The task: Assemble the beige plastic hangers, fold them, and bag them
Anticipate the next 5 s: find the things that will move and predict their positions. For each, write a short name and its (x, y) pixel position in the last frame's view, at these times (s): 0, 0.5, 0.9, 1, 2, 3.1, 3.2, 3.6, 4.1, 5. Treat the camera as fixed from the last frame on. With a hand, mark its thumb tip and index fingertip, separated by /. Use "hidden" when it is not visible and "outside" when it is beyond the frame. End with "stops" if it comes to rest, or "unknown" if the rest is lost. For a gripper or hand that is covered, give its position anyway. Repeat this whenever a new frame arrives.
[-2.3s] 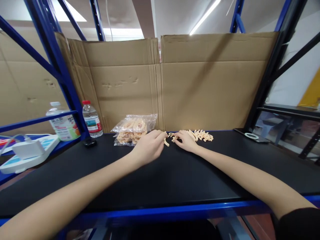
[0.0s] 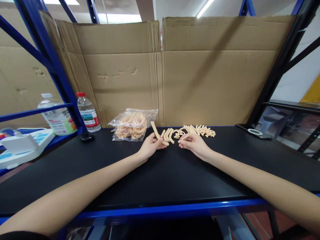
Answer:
beige plastic hanger hook: (183, 136) (181, 141) (182, 141) (182, 141) (174, 137) (175, 139) (175, 139) (175, 142) (174, 146) (181, 137)
beige plastic hanger arm: (158, 135) (164, 146) (164, 148) (164, 147) (158, 142) (159, 142) (159, 143) (160, 144) (160, 145) (168, 146)
beige plastic hanger arm: (186, 129) (186, 129) (186, 129) (186, 129) (190, 131) (188, 136) (181, 132) (184, 131) (181, 138) (195, 147)
left hand: (166, 138)/(162, 139) (178, 153)/(171, 150) (178, 154)/(171, 152) (178, 154)/(172, 152) (175, 148)/(173, 146) (177, 150)/(173, 148) (177, 150)/(173, 148) (177, 152)/(173, 149) (179, 156)/(174, 153) (165, 144)/(164, 142)
right hand: (180, 142)/(182, 142) (180, 148)/(181, 149) (177, 149)/(180, 149) (176, 149)/(180, 148) (191, 133)/(191, 133) (184, 140)/(182, 137) (184, 142)/(183, 132) (180, 148)/(178, 142) (178, 153)/(177, 149) (202, 147)/(198, 144)

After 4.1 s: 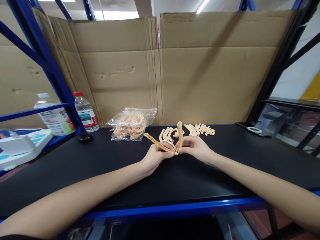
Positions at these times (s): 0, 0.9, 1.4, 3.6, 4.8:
beige plastic hanger hook: (173, 145) (181, 135) (180, 145) (180, 138) (180, 138)
beige plastic hanger arm: (158, 144) (167, 145) (169, 157) (169, 150) (169, 150)
beige plastic hanger arm: (180, 136) (194, 145) (196, 153) (196, 147) (196, 147)
left hand: (178, 155)/(173, 151) (164, 142)/(163, 140) (164, 158)/(165, 158) (166, 164)/(175, 162) unknown
right hand: (177, 152)/(176, 148) (201, 145)/(197, 142) (204, 153)/(201, 154) unknown

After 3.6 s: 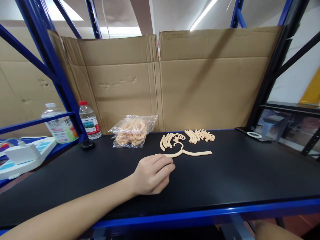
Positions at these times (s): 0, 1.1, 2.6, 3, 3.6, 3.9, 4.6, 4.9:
beige plastic hanger hook: (181, 137) (181, 137) (181, 137) (180, 136) (182, 126) (189, 131) (182, 143) (184, 147)
beige plastic hanger arm: (162, 143) (162, 143) (162, 143) (160, 140) (159, 137) (164, 143) (162, 154) (160, 154)

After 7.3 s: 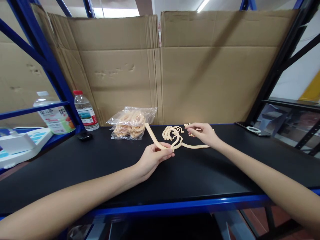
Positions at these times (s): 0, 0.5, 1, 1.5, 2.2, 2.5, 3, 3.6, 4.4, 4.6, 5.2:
beige plastic hanger hook: (178, 137) (178, 136) (175, 136) (175, 136) (174, 136) (174, 138) (169, 141) (168, 144) (170, 144) (171, 141) (179, 126)
beige plastic hanger arm: (155, 141) (159, 140) (154, 141) (154, 141) (154, 140) (153, 143) (152, 144) (149, 146) (154, 146) (154, 145) (153, 140)
beige plastic hanger arm: (190, 129) (190, 129) (190, 123) (180, 120) (183, 130) (182, 135) (185, 134) (180, 139) (182, 140) (180, 137) (191, 138)
left hand: (175, 151)/(172, 148) (175, 150)/(172, 148) (174, 151)/(170, 149) (173, 151)/(170, 149) (173, 153)/(169, 150) (174, 154)/(170, 151) (174, 156)/(170, 152) (174, 158)/(170, 153) (175, 158)/(171, 155) (175, 156)/(170, 153) (163, 142)/(161, 140)
right hand: (187, 131)/(185, 133) (189, 135)/(187, 137) (193, 120)/(192, 121) (183, 134)/(184, 129) (177, 144)/(176, 139) (176, 149)/(175, 145) (177, 148)/(177, 145) (176, 152)/(176, 148) (176, 153)/(176, 150) (175, 154)/(176, 151) (191, 140)/(193, 138)

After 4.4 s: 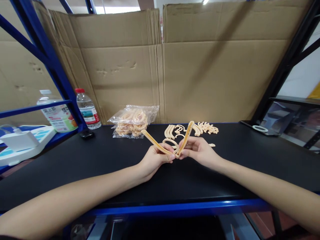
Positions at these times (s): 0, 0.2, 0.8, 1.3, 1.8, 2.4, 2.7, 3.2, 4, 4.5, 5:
beige plastic hanger hook: (174, 142) (174, 139) (182, 124) (188, 137) (184, 137) (181, 134) stops
beige plastic hanger arm: (157, 144) (156, 143) (155, 137) (169, 153) (170, 150) (168, 145) stops
beige plastic hanger arm: (186, 138) (184, 136) (195, 137) (199, 151) (199, 149) (195, 143) stops
beige plastic hanger hook: hidden hidden hidden (180, 127) (180, 127) (180, 127) (180, 127) (180, 127) (182, 125) (182, 120) (183, 135)
beige plastic hanger arm: (166, 131) (166, 131) (166, 131) (166, 131) (166, 131) (166, 131) (166, 131) (166, 131) (164, 126) (161, 139) (155, 147)
left hand: (179, 158)/(174, 154) (178, 155)/(173, 152) (166, 141)/(163, 139) (164, 152)/(166, 149) (165, 151)/(170, 150) (161, 145)/(164, 146) (161, 146)/(166, 146) (161, 139)/(164, 137) (161, 131)/(163, 127) (170, 144)/(167, 139) (169, 151)/(165, 149)
right hand: (179, 152)/(179, 149) (179, 153)/(179, 150) (195, 139)/(197, 136) (204, 151)/(207, 148) (205, 152)/(206, 150) (200, 144)/(201, 145) (202, 145)/(203, 146) (197, 131)/(196, 132) (185, 129)/(186, 128) (181, 131)/(183, 130) (180, 148)/(179, 148)

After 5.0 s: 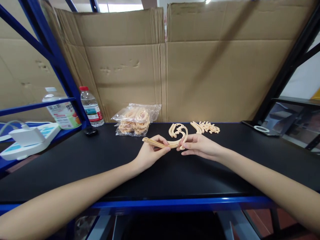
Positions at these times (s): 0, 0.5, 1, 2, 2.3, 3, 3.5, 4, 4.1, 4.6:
beige plastic hanger hook: (185, 133) (182, 138) (183, 138) (176, 138) (177, 136) (173, 135) (173, 136) (172, 139) stops
beige plastic hanger arm: (158, 144) (163, 149) (163, 150) (157, 143) (156, 143) (154, 142) (155, 144) stops
beige plastic hanger arm: (195, 127) (195, 127) (195, 127) (195, 127) (196, 127) (190, 129) (171, 130) (187, 132) (186, 134) (178, 137)
left hand: (171, 149)/(167, 146) (174, 154)/(171, 152) (175, 155)/(171, 154) (177, 152)/(174, 149) (175, 151)/(172, 148) (174, 152)/(171, 148) (175, 153)/(171, 149) (176, 154)/(173, 150) stops
right hand: (182, 145)/(181, 145) (179, 147)/(181, 149) (177, 148)/(181, 148) (181, 139)/(179, 137) (197, 130)/(195, 129) (195, 121)/(192, 123) (183, 137)/(181, 139) (179, 147)/(178, 144) (178, 148)/(176, 145) (175, 155)/(175, 150)

